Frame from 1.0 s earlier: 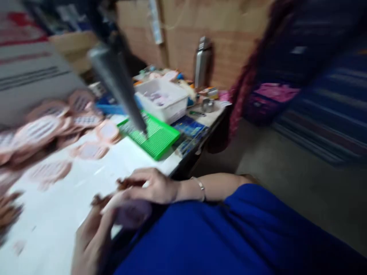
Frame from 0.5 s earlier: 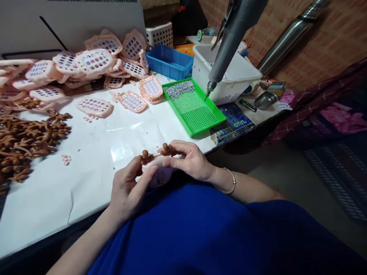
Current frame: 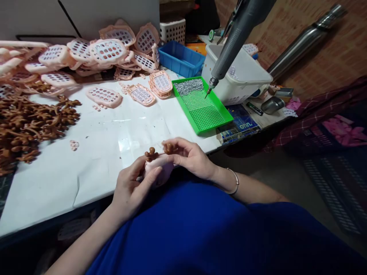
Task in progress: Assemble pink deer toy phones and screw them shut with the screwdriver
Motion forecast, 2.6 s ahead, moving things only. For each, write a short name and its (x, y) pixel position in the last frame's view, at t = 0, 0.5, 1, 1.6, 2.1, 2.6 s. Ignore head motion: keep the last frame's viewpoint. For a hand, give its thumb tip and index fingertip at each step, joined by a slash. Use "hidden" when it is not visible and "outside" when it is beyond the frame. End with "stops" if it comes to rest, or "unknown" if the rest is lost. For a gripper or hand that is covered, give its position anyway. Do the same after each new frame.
pink deer toy phone with brown antlers: (160, 167) (157, 170) (158, 172) (147, 171) (137, 158) (147, 142)
left hand: (160, 166)/(158, 167) (159, 172)/(160, 163) (159, 176)/(159, 166) (143, 178)/(134, 166) (128, 162)/(124, 148) unknown
right hand: (164, 158)/(160, 143) (152, 164)/(160, 161) (150, 179)/(153, 169) (151, 165)/(152, 164) (147, 168)/(145, 155) (152, 151)/(156, 145)

